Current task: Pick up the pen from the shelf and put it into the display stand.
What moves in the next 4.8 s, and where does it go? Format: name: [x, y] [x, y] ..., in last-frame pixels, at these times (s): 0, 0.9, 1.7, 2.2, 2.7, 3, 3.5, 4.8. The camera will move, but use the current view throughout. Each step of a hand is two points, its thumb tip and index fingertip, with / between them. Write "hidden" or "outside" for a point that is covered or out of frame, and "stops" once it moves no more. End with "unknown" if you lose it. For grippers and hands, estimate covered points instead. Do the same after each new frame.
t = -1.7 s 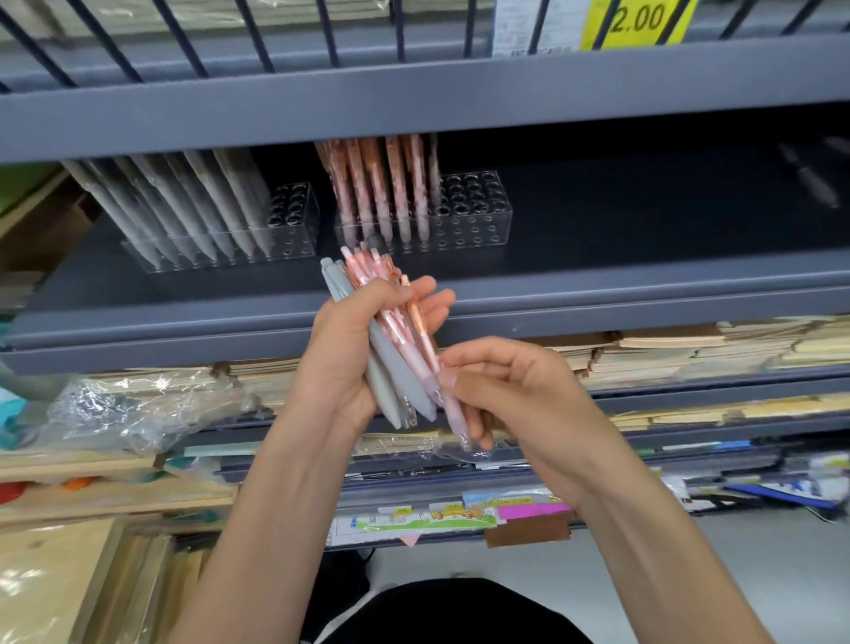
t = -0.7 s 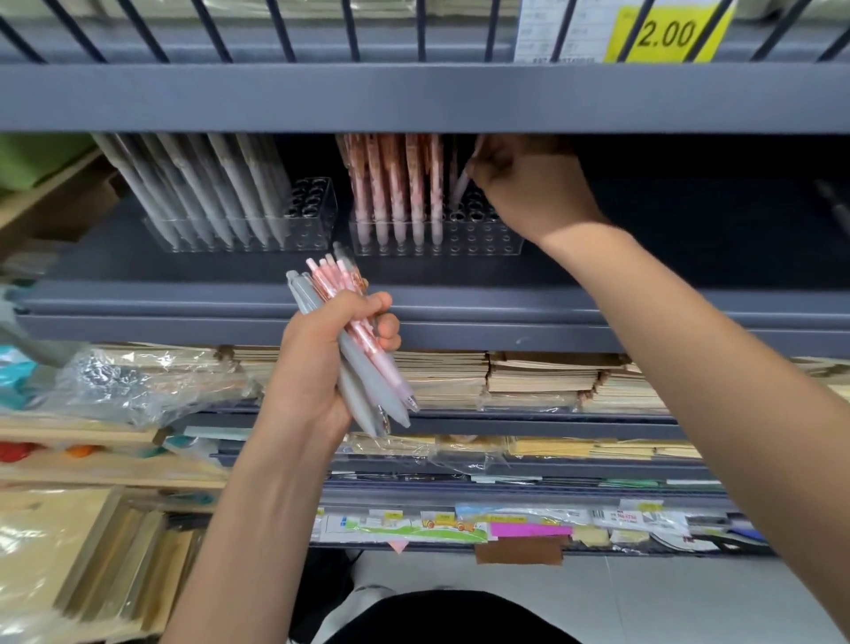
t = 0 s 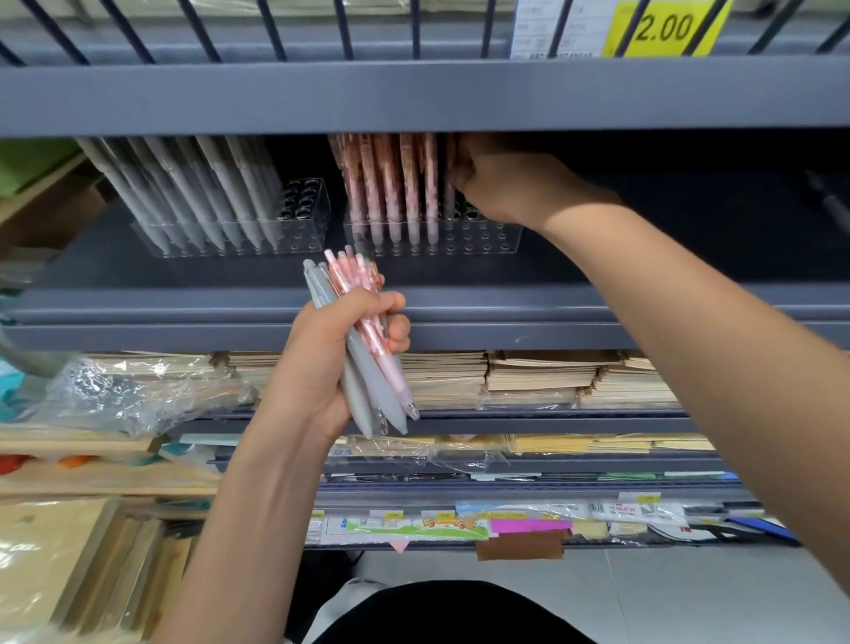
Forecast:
bunch of grey and pink pens: [363, 343] [368, 342] [192, 378] [134, 375] [140, 378] [139, 377] [138, 380] [220, 398]
grey pen: hidden [408, 298] [243, 269] [288, 154] hidden hidden hidden [285, 171]
left hand: [398, 303]/[396, 302] [402, 301]/[416, 295] [228, 336]/[231, 335] [158, 335]/[165, 316] [162, 338]/[173, 319] [164, 337]/[173, 317] [164, 343]/[173, 324] [254, 367]/[268, 347]
right hand: [450, 163]/[460, 148] [412, 241]/[409, 226] [251, 228]/[254, 239] [294, 146]/[327, 151] [309, 180]/[308, 211] [307, 169]/[304, 192] [306, 165]/[315, 178] [289, 266]/[291, 282]

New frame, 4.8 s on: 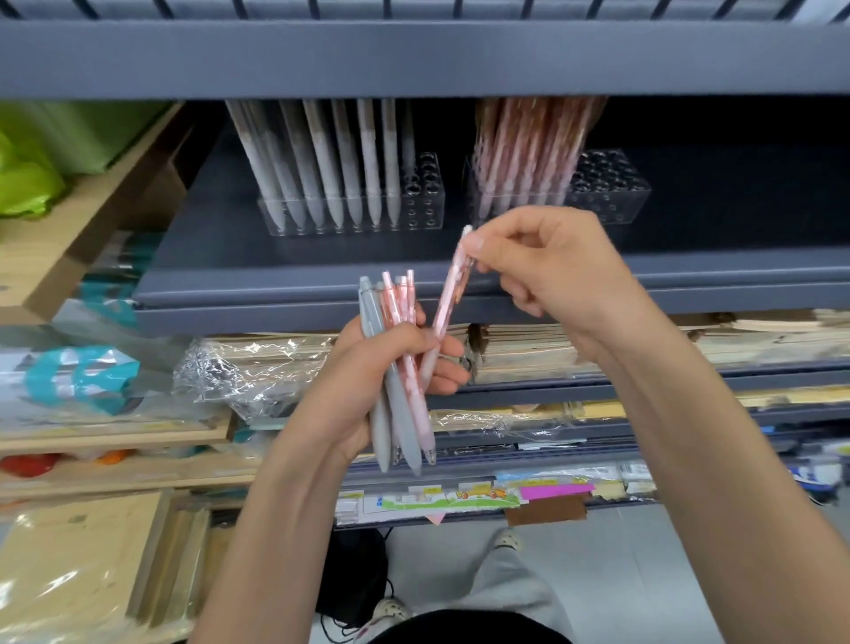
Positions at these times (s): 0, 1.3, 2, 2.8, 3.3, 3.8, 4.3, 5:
bunch of grey and pink pens: [397, 372] [502, 317] [490, 327] [498, 325] [521, 328] [516, 321] [488, 322] [509, 320]
pink patterned pen: [448, 303] [591, 153] [598, 152] hidden hidden hidden hidden hidden
pink patterned pen: hidden hidden hidden [529, 297] [577, 256] [650, 147] [589, 161] hidden
left hand: [437, 340]/[433, 321] [543, 247]/[507, 266] [539, 281]/[516, 282] [534, 251]/[541, 270] [562, 268]/[555, 283] [541, 265]/[532, 277] [508, 253]/[501, 266] [545, 264]/[529, 268]
right hand: [469, 237]/[469, 253] [621, 107]/[604, 110] [611, 129]/[597, 146] [546, 208]/[536, 208] [596, 219]/[586, 215] [689, 143]/[676, 134] [617, 125]/[605, 126] [620, 171]/[616, 167]

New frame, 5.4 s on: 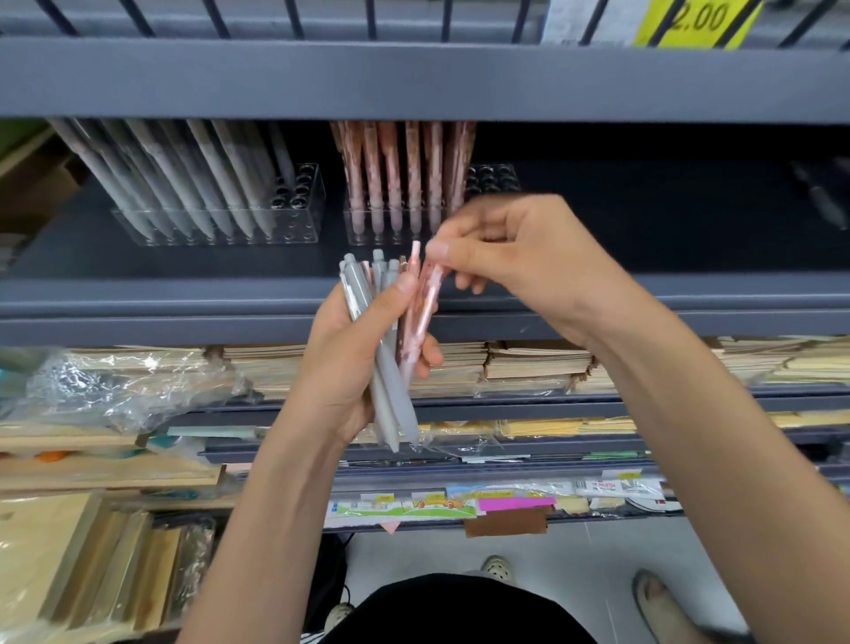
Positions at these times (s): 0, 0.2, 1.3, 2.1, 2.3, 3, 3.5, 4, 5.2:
bunch of grey and pink pens: [381, 348] [391, 351] [390, 348] [379, 353] [390, 354] [404, 358] [398, 358] [396, 359] [383, 365]
pink patterned pen: [422, 316] [455, 272] [488, 150] hidden hidden hidden hidden hidden hidden
pink patterned pen: hidden [424, 272] [409, 304] [409, 308] [423, 313] [466, 269] [514, 191] [487, 159] [471, 170]
left hand: [418, 276]/[418, 283] [424, 276]/[430, 294] [407, 282]/[407, 301] [409, 289]/[414, 284] [426, 293]/[433, 288] [451, 298]/[443, 303] [432, 289]/[429, 308] [413, 289]/[428, 304] [401, 300]/[411, 301]
right hand: [433, 252]/[435, 255] [499, 192]/[497, 180] [514, 115]/[496, 113] [511, 156]/[498, 155] [445, 237]/[448, 254] [503, 205]/[476, 218] [563, 158]/[563, 145] [519, 111]/[522, 98] [478, 115]/[487, 99]

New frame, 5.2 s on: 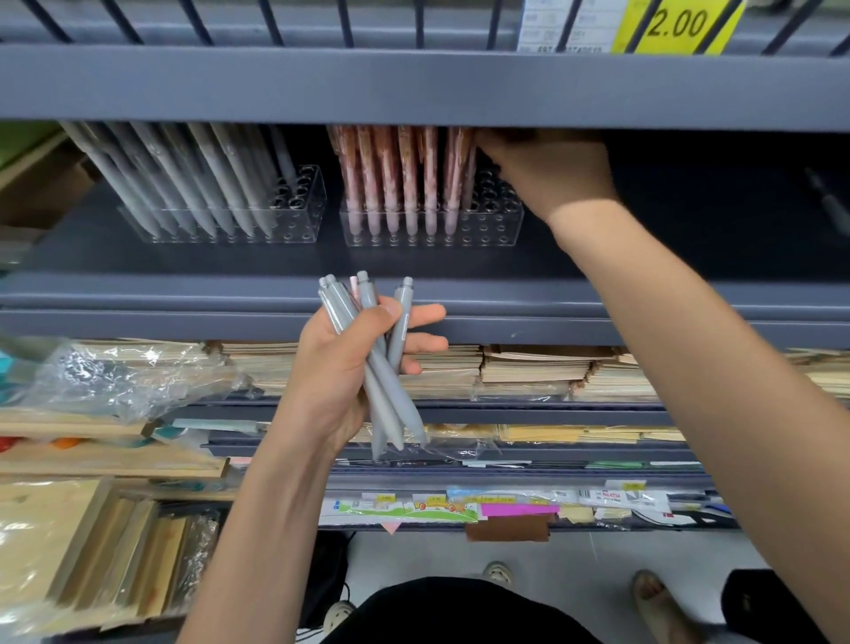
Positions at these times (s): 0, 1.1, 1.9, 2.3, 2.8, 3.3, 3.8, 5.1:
bunch of grey and pink pens: [373, 364] [214, 370] [152, 333] [152, 334] [165, 370] [187, 388] [189, 376] [181, 384]
grey pen: [400, 332] [277, 352] [276, 308] [284, 303] [308, 285] [264, 249] [277, 165] [278, 159]
left hand: [393, 300]/[403, 301] [245, 313]/[254, 327] [149, 280]/[149, 310] [125, 284]/[120, 313] [182, 298]/[163, 320] [228, 329]/[226, 340] [207, 311]/[202, 313] [194, 319]/[210, 317]
right hand: [475, 118]/[486, 102] [294, 295]/[291, 301] [312, 267]/[297, 267] [327, 275]/[319, 277] [363, 230]/[350, 231] [274, 199]/[267, 201] [286, 152]/[278, 152] [274, 114]/[303, 122]

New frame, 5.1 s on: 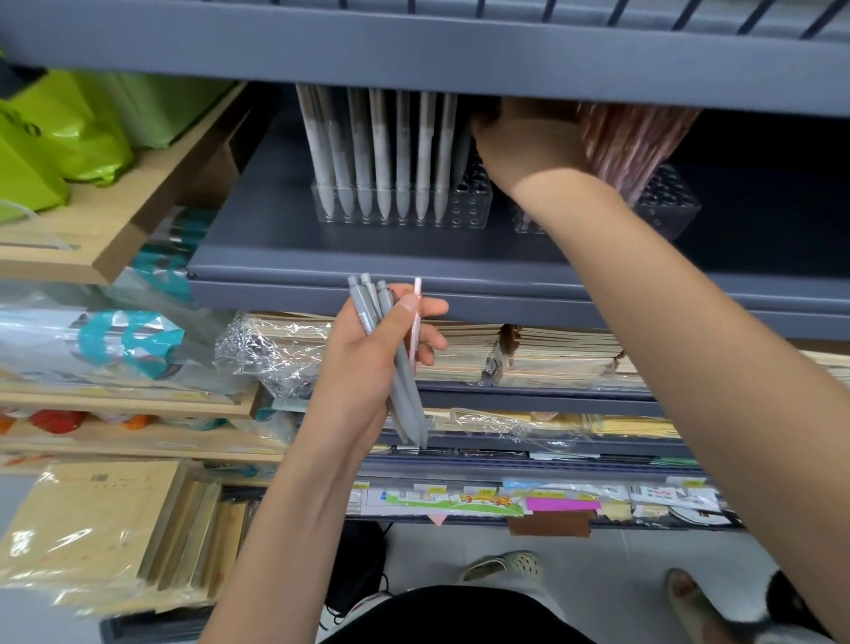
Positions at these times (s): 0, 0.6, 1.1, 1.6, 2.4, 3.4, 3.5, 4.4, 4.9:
bunch of grey and pink pens: [392, 359] [414, 369] [448, 376] [559, 347] [594, 353] [499, 364] [486, 362] [412, 350] [390, 338]
pink patterned pen: [416, 325] [447, 345] [528, 303] [755, 191] [656, 166] [654, 169] [654, 169] hidden hidden
grey pen: hidden hidden hidden hidden hidden [533, 363] [519, 361] [485, 240] [488, 139]
light grey pen: hidden hidden hidden hidden hidden [497, 364] [483, 362] [418, 341] [397, 325]
grey pen: hidden hidden hidden hidden hidden hidden hidden [402, 340] [382, 348]
left hand: [410, 296]/[417, 295] [436, 310]/[433, 304] [475, 332]/[476, 329] [579, 285]/[582, 297] [613, 306]/[598, 307] [513, 312]/[518, 305] [499, 314]/[497, 302] [434, 299]/[443, 303] [399, 286]/[420, 286]
right hand: [486, 101]/[495, 111] [458, 299]/[458, 301] [585, 240]/[568, 241] [785, 188]/[796, 170] [691, 117]/[687, 85] [697, 145]/[673, 137] [708, 146]/[688, 139] [474, 239]/[471, 232] [503, 119]/[498, 134]

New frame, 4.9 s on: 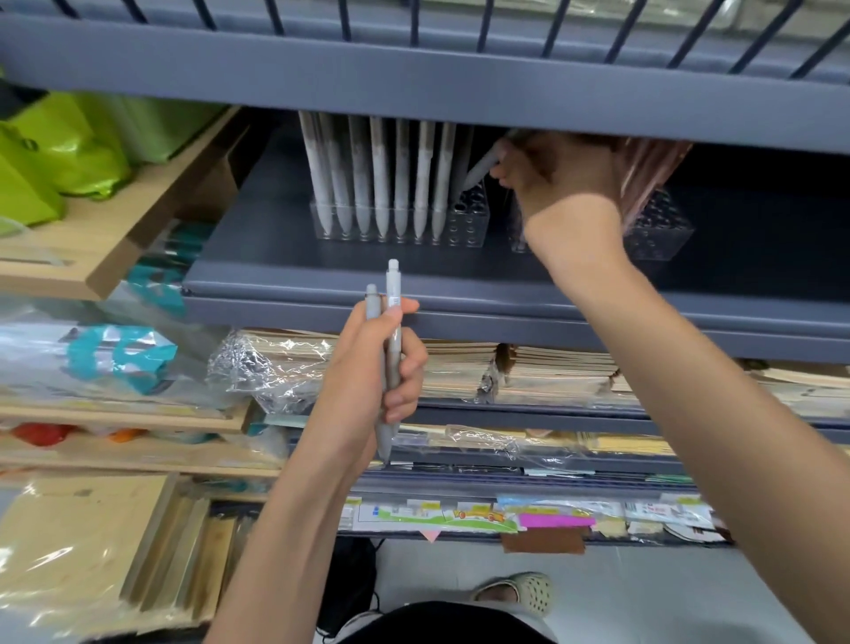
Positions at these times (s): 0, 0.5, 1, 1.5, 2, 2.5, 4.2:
bunch of grey and pink pens: [386, 359] [388, 366] [402, 373] hidden hidden hidden hidden
grey pen: [486, 163] [462, 177] [469, 165] [469, 165] [469, 165] hidden hidden
light grey pen: [393, 345] [398, 344] [421, 325] [470, 266] [485, 171] [461, 181] [467, 181]
grey pen: [379, 369] [377, 379] [398, 373] [410, 366] [404, 370] [392, 373] [522, 156]
left hand: [396, 307]/[417, 306] [392, 310]/[416, 320] [413, 315]/[429, 325] [424, 317]/[445, 316] [397, 334]/[434, 344] [389, 342]/[414, 339] [377, 234]/[339, 153]
right hand: [501, 143]/[496, 157] [468, 138]/[473, 147] [419, 279]/[439, 296] [478, 243]/[470, 243] [502, 138]/[499, 152] [460, 137]/[469, 148] [556, 166]/[553, 174]

